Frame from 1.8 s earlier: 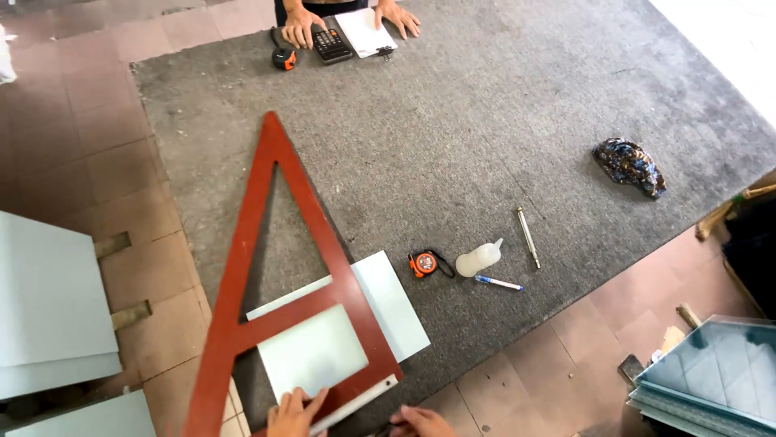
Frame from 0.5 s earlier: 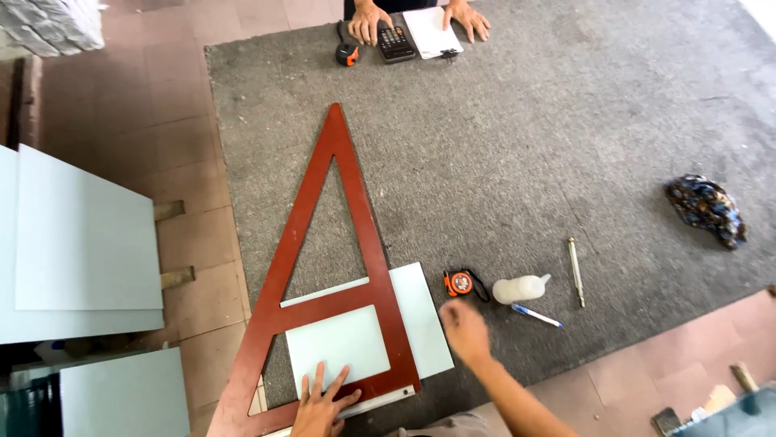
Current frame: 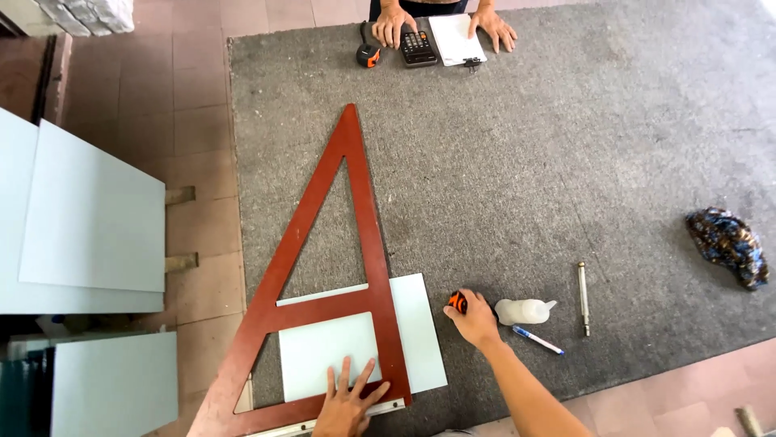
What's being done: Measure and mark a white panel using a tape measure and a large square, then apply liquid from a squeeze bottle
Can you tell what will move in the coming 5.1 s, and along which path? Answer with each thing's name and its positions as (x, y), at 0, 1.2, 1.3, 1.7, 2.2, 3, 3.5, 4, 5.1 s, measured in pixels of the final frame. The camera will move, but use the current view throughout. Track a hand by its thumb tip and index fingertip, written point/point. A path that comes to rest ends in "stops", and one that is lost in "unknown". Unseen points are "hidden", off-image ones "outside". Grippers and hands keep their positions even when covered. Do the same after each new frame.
orange and black tape measure: (458, 302) (442, 367) (455, 357) (448, 331) (445, 321) stops
left hand: (365, 414)/(390, 381) (312, 375)/(321, 377) (270, 369)/(280, 373) (376, 404)/(373, 371) (391, 416)/(383, 366) (386, 415)/(381, 381) stops
right hand: (447, 307)/(460, 292) (431, 369)/(423, 357) (445, 358)/(443, 356) (441, 331)/(444, 337) (438, 321)/(439, 319) stops

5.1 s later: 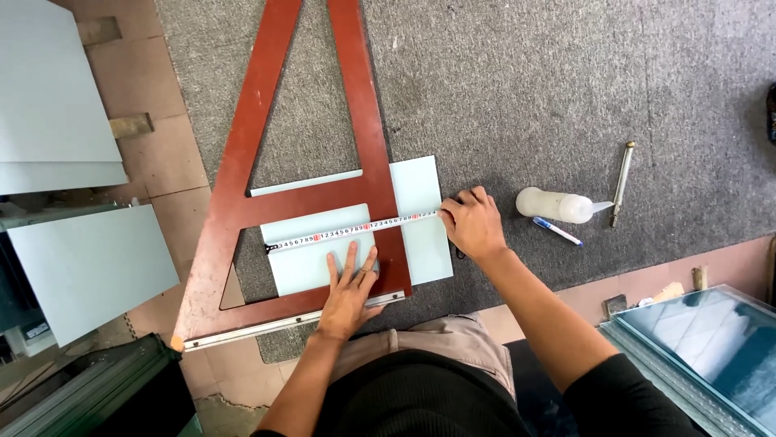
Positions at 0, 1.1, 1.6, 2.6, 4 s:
orange and black tape measure: (453, 214) (451, 197) (452, 198) (496, 187) (496, 187)
metal glass cutter: (622, 183) (622, 183) (622, 183) (622, 183) (419, 188)
left hand: (380, 307)/(374, 278) (380, 310)/(391, 266) (379, 310)/(391, 266) (375, 272)/(379, 265) (384, 275)/(377, 200)
right hand: (444, 214)/(446, 211) (441, 201)/(445, 198) (441, 201)/(444, 197) (690, 151)/(677, 175) (405, 181)/(404, 177)

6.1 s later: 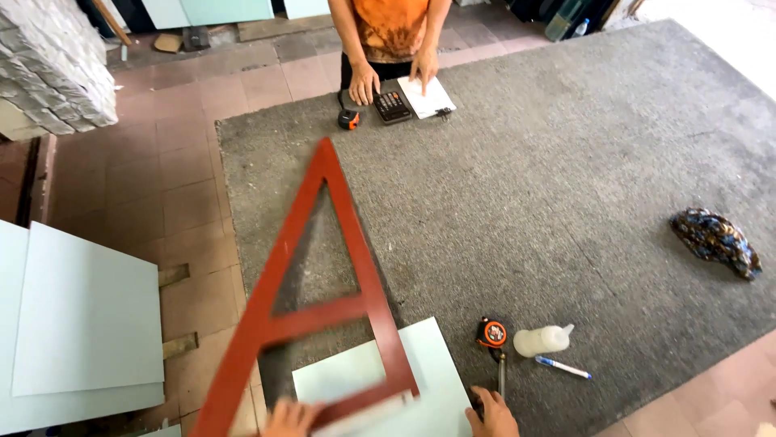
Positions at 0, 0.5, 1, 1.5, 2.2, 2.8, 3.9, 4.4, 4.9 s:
white glass panel: (386, 395) (376, 395) (370, 419) outside outside outside outside stops
translucent squeeze bottle: (542, 340) (542, 340) (542, 340) (542, 340) (542, 340) (542, 340) (553, 392) outside outside
right hand: (468, 407)/(472, 388) (452, 396)/(460, 385) outside outside outside outside (529, 398)/(546, 386) outside outside

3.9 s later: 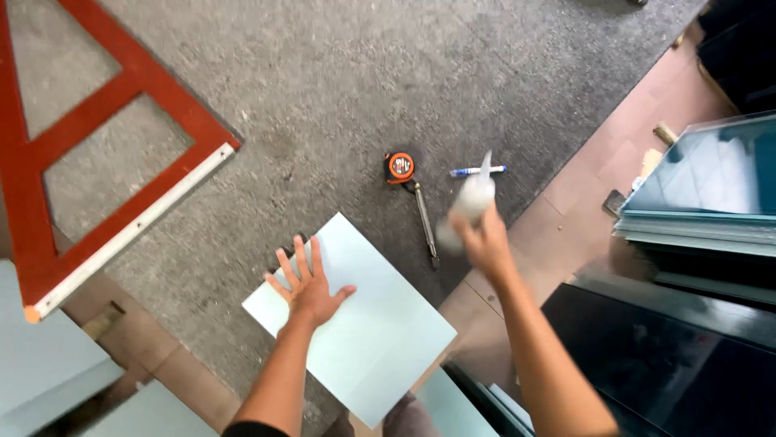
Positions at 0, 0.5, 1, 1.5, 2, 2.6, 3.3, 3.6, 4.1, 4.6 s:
translucent squeeze bottle: (472, 203) (440, 362) (445, 353) (428, 365) (393, 406) (387, 408) (416, 237) stops
left hand: (352, 288)/(311, 242) (355, 286)/(311, 240) (355, 287)/(312, 240) (353, 286)/(309, 239) (351, 285)/(308, 238) (351, 285)/(309, 239) (350, 287)/(309, 239) (352, 287)/(308, 240) (354, 289)/(308, 241) (359, 307)/(307, 242)
right hand: (450, 218)/(464, 200) (430, 373)/(446, 361) (439, 361)/(453, 359) (422, 377)/(438, 363) (388, 423)/(403, 400) (380, 427)/(392, 398) (428, 268)/(456, 240) (427, 366)/(438, 365) (415, 370)/(412, 382) (411, 374)/(411, 384)

